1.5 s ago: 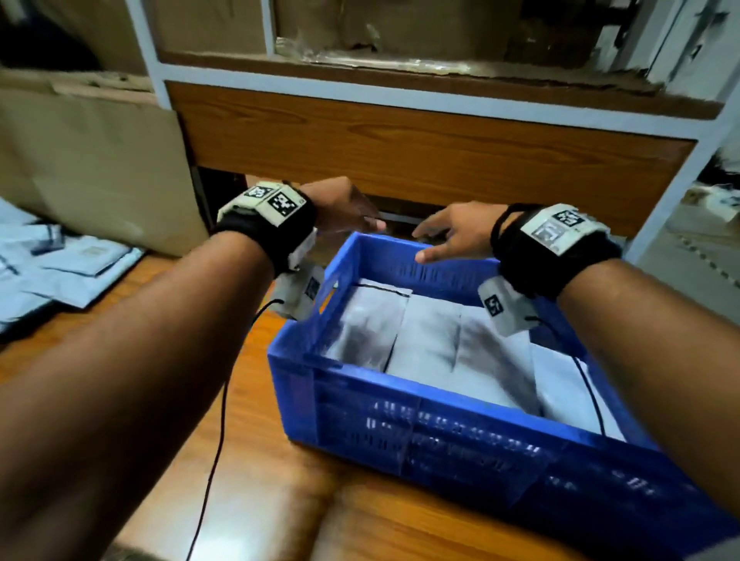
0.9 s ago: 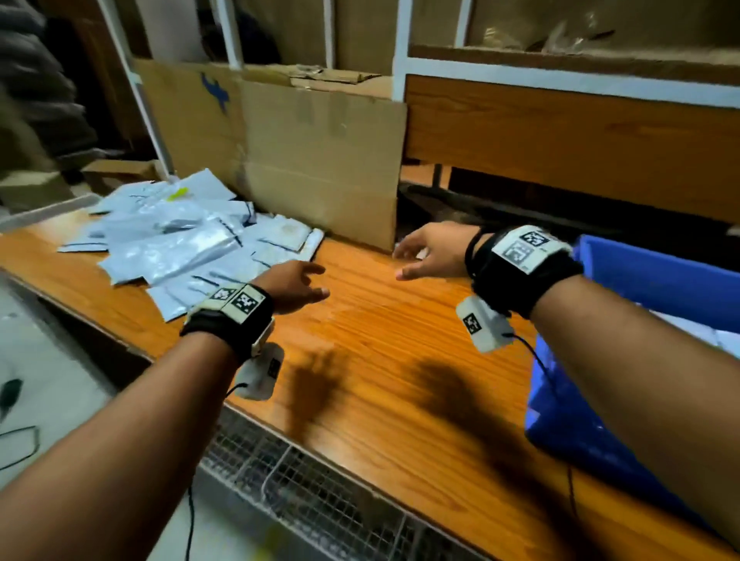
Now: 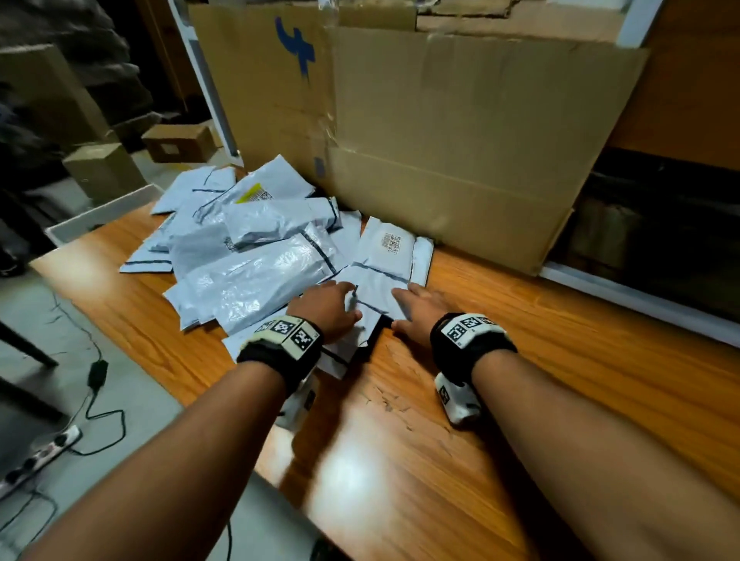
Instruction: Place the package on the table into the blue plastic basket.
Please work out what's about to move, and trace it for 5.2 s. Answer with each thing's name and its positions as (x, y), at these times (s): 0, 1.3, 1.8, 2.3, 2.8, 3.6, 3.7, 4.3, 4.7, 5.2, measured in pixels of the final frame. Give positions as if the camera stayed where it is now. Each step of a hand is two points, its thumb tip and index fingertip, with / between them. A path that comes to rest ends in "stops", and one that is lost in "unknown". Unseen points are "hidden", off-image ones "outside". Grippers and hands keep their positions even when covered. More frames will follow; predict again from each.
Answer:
small white packet with QR code: (385, 246) (422, 259) (443, 301) (443, 303) (442, 295) outside outside hidden hidden outside
white mailer with printed code: (420, 260) (461, 301) (499, 347) (505, 356) (498, 341) outside outside hidden hidden outside
left hand: (360, 311)/(352, 284) (404, 268)/(412, 272) (429, 320)/(428, 314) (449, 331)/(441, 317) (446, 331)/(453, 301) outside outside unknown
right hand: (391, 323)/(395, 291) (483, 340)/(485, 343) (493, 367)/(512, 347) (490, 393)/(498, 347) (472, 360)/(487, 322) outside outside unknown

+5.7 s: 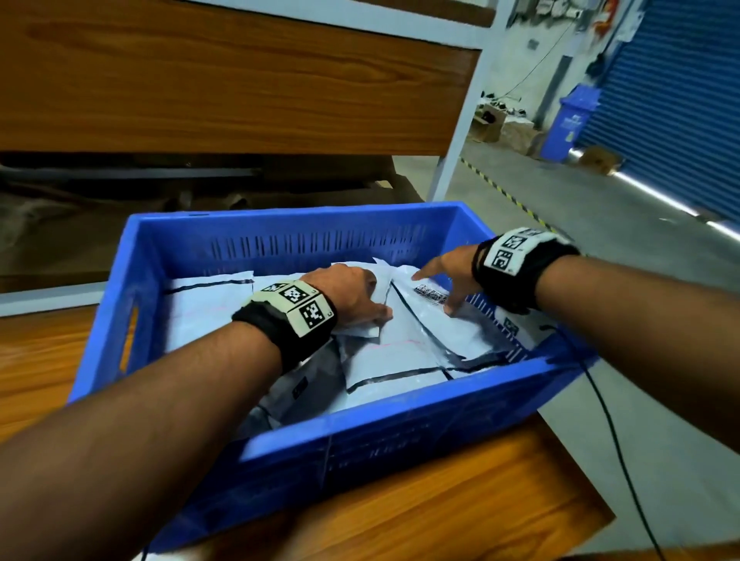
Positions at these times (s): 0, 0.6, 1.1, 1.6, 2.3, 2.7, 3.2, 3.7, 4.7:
small white packet with QR code: (368, 298) (366, 300) (366, 309) (440, 293) (448, 324) (457, 341) (457, 341) (457, 341) hidden
white mailer with printed code: (445, 315) (453, 341) hidden hidden hidden hidden hidden hidden hidden
left hand: (395, 310)/(372, 293) (362, 298)/(359, 264) (352, 341)/(331, 294) (358, 361)/(357, 277) (363, 360)/(358, 281) (339, 341)/(335, 276) (293, 358)/(294, 280) (231, 292)/(195, 232) unknown
right hand: (448, 311)/(417, 275) (436, 353)/(412, 305) (354, 303)/(374, 272) (440, 269)/(439, 248) (443, 338)/(418, 293) (417, 311)/(397, 272) (383, 340)/(351, 285) (293, 255)/(292, 221) outside

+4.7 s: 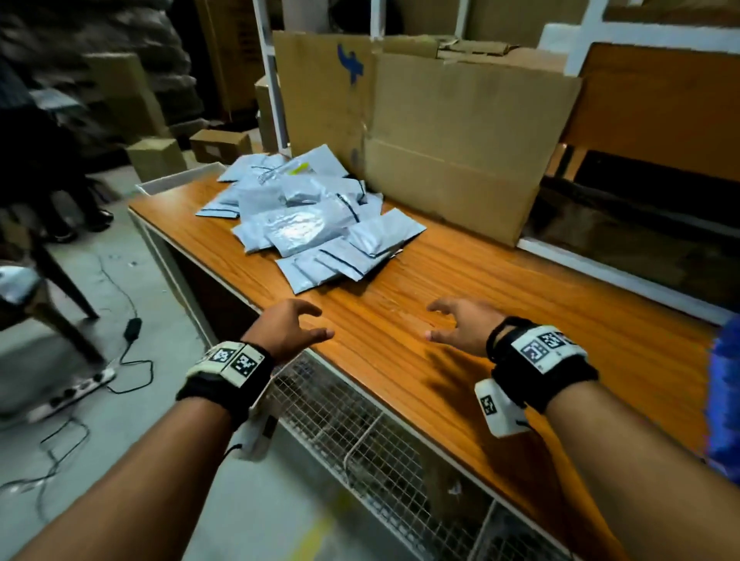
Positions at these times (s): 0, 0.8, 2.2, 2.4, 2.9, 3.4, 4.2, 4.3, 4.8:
white mailer with black stripe: (350, 257) (351, 253) (391, 256) (395, 258) (397, 259) (444, 241) outside outside outside
plain crumpled white mailer: (385, 231) (373, 217) (421, 256) (426, 255) (439, 263) (487, 241) outside outside outside
left hand: (335, 333)/(320, 315) (364, 268)/(350, 246) (400, 279)/(403, 258) (402, 291)/(400, 271) (394, 272)/(406, 265) (454, 245)/(463, 229) outside outside outside
right hand: (422, 335)/(427, 309) (357, 229)/(378, 218) (440, 261)/(466, 253) (420, 285)/(444, 259) (437, 287)/(447, 264) (498, 272)/(528, 243) outside outside outside

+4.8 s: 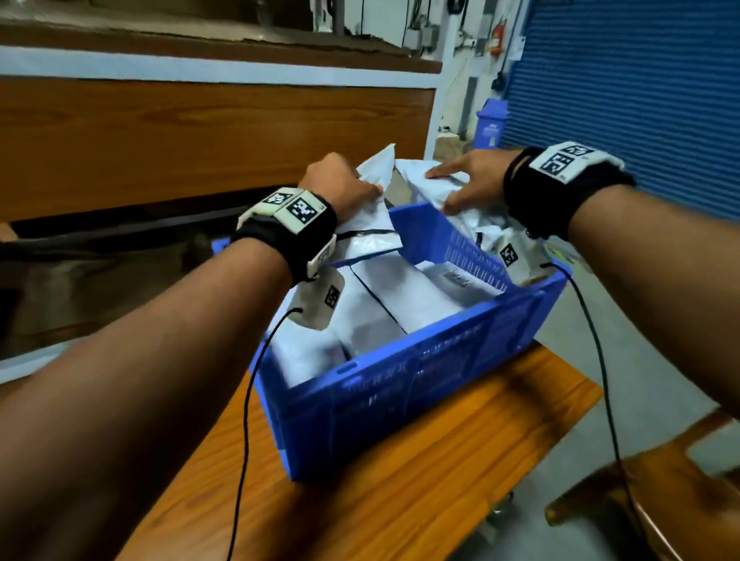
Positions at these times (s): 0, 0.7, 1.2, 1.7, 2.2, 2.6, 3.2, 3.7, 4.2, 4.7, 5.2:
white mailer with black stripe: (368, 206) (393, 275) (411, 285) (413, 293) (413, 300) (402, 290) stops
plain crumpled white mailer: (457, 199) (453, 256) (473, 280) (473, 283) (473, 283) (473, 283) (473, 283) (473, 283) (473, 283) hidden hidden
left hand: (384, 186)/(358, 193) (408, 261)/(390, 270) (396, 270)/(393, 262) (423, 310)/(391, 283) (418, 303)/(383, 269) (408, 336)/(374, 283) (376, 334)/(335, 279) (413, 297)/(382, 259) (183, 268)/(175, 246) outside unknown
right hand: (443, 210)/(427, 172) (437, 262)/(415, 247) (461, 275)/(435, 268) (436, 286)/(416, 269) (424, 290)/(397, 266) (459, 300)/(427, 276) (429, 290)/(391, 257) (443, 272)/(414, 246) (261, 240)/(232, 220) outside outside

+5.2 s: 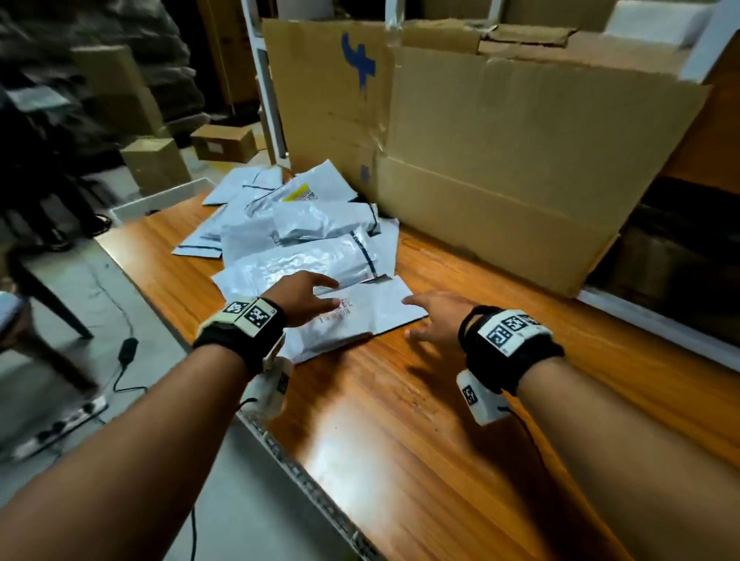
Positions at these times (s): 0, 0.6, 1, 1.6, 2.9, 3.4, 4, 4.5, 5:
long glossy striped mailer: (312, 264) (315, 261) (326, 255) (376, 328) (395, 317) (415, 353) (476, 353) outside outside
long white mailer with barcode: (356, 312) (346, 308) (377, 305) (441, 336) (468, 352) (524, 413) (600, 419) outside hidden
left hand: (337, 300)/(336, 284) (309, 280)/(319, 267) (321, 259)/(324, 261) (383, 344)/(387, 321) (386, 325)/(394, 323) (433, 399)/(426, 351) (480, 356)/(479, 332) outside outside
right hand: (401, 333)/(402, 298) (345, 343)/(329, 294) (404, 313)/(378, 298) (414, 334)/(444, 329) (446, 382)/(476, 351) (492, 439)/(530, 405) (570, 449)/(593, 402) outside outside

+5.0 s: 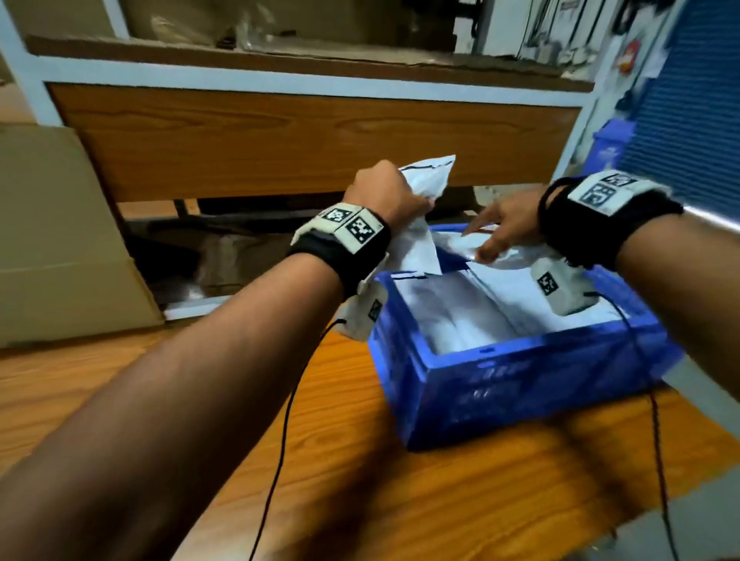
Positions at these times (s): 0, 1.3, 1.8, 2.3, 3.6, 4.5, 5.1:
long glossy striped mailer: (416, 214) hidden hidden (440, 336) (436, 314) stops
long white mailer with barcode: (486, 246) (530, 293) (533, 293) (522, 297) (515, 298) (508, 303) hidden
right hand: (476, 260)/(467, 239) (508, 297)/(473, 277) (503, 298)/(472, 278) (493, 311)/(459, 282) (500, 309)/(465, 277) (455, 210)/(436, 190) (44, 436)/(69, 393)

